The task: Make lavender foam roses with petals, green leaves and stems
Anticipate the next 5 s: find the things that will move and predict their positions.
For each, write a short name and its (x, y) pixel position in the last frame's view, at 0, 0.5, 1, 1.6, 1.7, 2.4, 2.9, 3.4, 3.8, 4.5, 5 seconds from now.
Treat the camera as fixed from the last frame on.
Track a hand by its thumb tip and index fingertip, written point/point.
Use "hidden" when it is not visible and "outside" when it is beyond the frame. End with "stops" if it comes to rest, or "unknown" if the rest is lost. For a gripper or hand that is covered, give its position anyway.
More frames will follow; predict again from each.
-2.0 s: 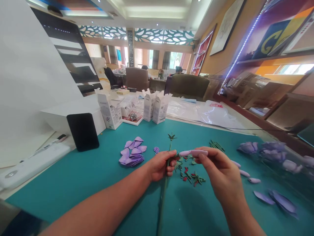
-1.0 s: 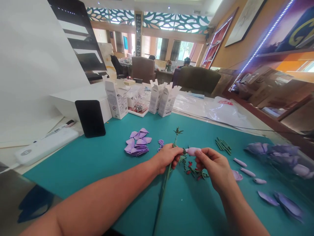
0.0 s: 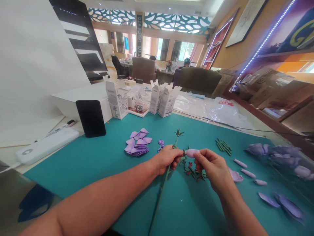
green stem with lavender rose bud: (168, 171) (170, 171) (170, 171) (170, 171) (170, 172) (172, 171) (173, 172) stops
lavender foam petal: hidden hidden hidden (222, 165) (223, 164) (206, 152) (197, 152) (196, 150) (196, 150) (195, 151) (199, 151)
left hand: (184, 153)/(180, 156) (186, 152)/(181, 155) (186, 151)/(182, 155) (183, 149)/(182, 154) (183, 149)/(182, 154) (181, 146)/(181, 153) (182, 144)/(181, 151) (183, 145)/(182, 152) (183, 145)/(182, 152) (185, 146)/(181, 155) (186, 148)/(183, 156)
right hand: (193, 153)/(194, 158) (196, 151)/(197, 156) (197, 150)/(196, 154) (224, 164)/(224, 166) (225, 164)/(223, 166) (205, 151)/(207, 154) (201, 156)/(199, 156) (202, 156)/(198, 156) (202, 155)/(198, 155) (201, 155)/(198, 155) (200, 154)/(203, 150)

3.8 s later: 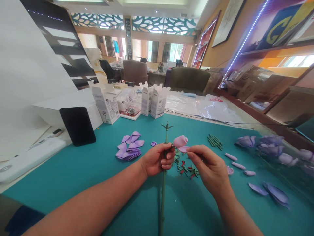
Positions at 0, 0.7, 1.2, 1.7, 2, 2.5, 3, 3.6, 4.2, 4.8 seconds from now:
green stem with lavender rose bud: (164, 174) (164, 174) (165, 175) (166, 176) (166, 175) (165, 171) (165, 171) (165, 175) (166, 181) (166, 179)
lavender foam petal: (230, 170) (230, 170) (230, 170) (230, 170) (230, 170) (230, 170) (222, 169) (210, 149) (192, 151) (190, 156)
left hand: (173, 145)/(171, 153) (174, 146)/(171, 155) (175, 148)/(173, 157) (176, 150)/(173, 158) (176, 148)/(173, 156) (173, 144)/(170, 154) (173, 145)/(171, 154) (176, 151)/(174, 157) (183, 160)/(179, 166) (184, 162)/(179, 167)
right hand: (190, 154)/(187, 154) (189, 154)/(186, 154) (187, 153)/(191, 149) (187, 153)/(191, 149) (197, 149)/(198, 144) (229, 163)/(224, 160) (222, 169)/(220, 168) (207, 151)/(204, 147) (196, 151)/(194, 150) (198, 157)/(196, 157)

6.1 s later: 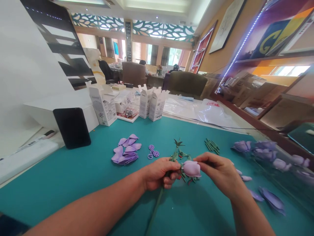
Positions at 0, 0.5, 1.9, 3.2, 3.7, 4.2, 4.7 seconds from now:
green stem with lavender rose bud: (163, 186) (164, 188) (163, 185) (166, 176) (170, 164) (169, 162) (159, 170)
lavender foam petal: (191, 163) (192, 162) (189, 157) hidden hidden hidden hidden
left hand: (182, 168)/(177, 172) (179, 167)/(177, 173) (177, 161)/(175, 168) (172, 153)/(174, 155) (172, 151)/(175, 148) (167, 144)/(176, 146) (171, 147)/(175, 148)
right hand: (195, 163)/(193, 164) (198, 162)/(192, 161) (197, 159)/(190, 157) (199, 150)/(193, 157) (172, 175)/(177, 180) (168, 172)/(169, 180) (199, 154)/(195, 154)

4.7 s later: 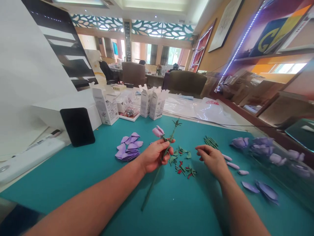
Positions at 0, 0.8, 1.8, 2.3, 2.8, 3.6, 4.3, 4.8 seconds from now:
green stem with lavender rose bud: (160, 164) (158, 173) (158, 173) (158, 173) (158, 174) (159, 175) stops
left hand: (171, 143)/(174, 143) (174, 155)/(173, 152) (174, 150)/(173, 154) (174, 150)/(175, 156) (171, 147)/(177, 157) (173, 148)/(178, 159) (175, 149)/(180, 160) (175, 150)/(182, 161)
right hand: (197, 150)/(194, 150) (191, 151)/(190, 154) (184, 154)/(184, 152) (181, 156)/(182, 158) (184, 154)/(184, 156) (184, 154)/(185, 157) (184, 153)/(184, 156) (182, 153)/(180, 153)

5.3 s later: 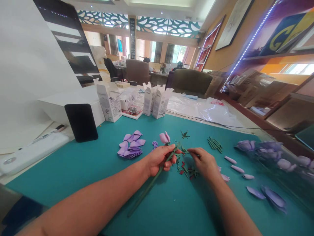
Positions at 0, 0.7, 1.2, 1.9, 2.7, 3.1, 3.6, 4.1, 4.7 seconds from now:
small green leaf piece: hidden hidden hidden (191, 155) (186, 151) stops
left hand: (174, 145)/(180, 154) (174, 144)/(178, 154) (176, 147)/(180, 156) (176, 148)/(180, 157) (177, 150)/(181, 157) (177, 149)/(179, 157) (178, 152)/(178, 159) (179, 153)/(179, 159) (179, 154)/(180, 160)
right hand: (191, 152)/(186, 152) (189, 155)/(187, 154) (190, 157)/(188, 154) (193, 159)/(193, 160) (189, 152)/(187, 152) (188, 152)/(188, 153) (186, 153)/(186, 155) stops

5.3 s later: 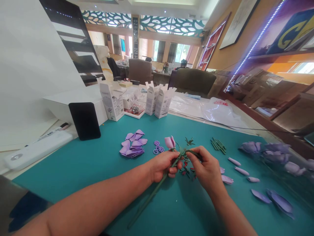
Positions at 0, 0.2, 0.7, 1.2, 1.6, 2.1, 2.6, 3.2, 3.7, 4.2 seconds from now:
green stem with lavender rose bud: (164, 176) (164, 175) (163, 174) (166, 175) (174, 158) (173, 155) (177, 160) (148, 132) (128, 122) (128, 122)
small green leaf piece: (188, 151) (188, 151) (188, 151) (192, 151) (190, 155) (187, 158) (191, 161) (161, 138) (135, 125) (134, 126)
left hand: (182, 155)/(181, 161) (181, 154)/(181, 160) (180, 153)/(183, 159) (182, 149)/(184, 159) (180, 150)/(179, 159) (178, 150)/(176, 158) (185, 159)/(177, 168) (152, 139)/(150, 141) (131, 129)/(129, 128) (129, 127)/(127, 124)
right hand: (188, 153)/(188, 157) (188, 153)/(187, 156) (188, 154)/(186, 155) (191, 155)/(189, 156) (189, 158)/(186, 157) (189, 162)/(184, 157) (188, 159)/(182, 151) (186, 157)/(182, 149) (185, 158)/(181, 153) (184, 158)/(180, 155)

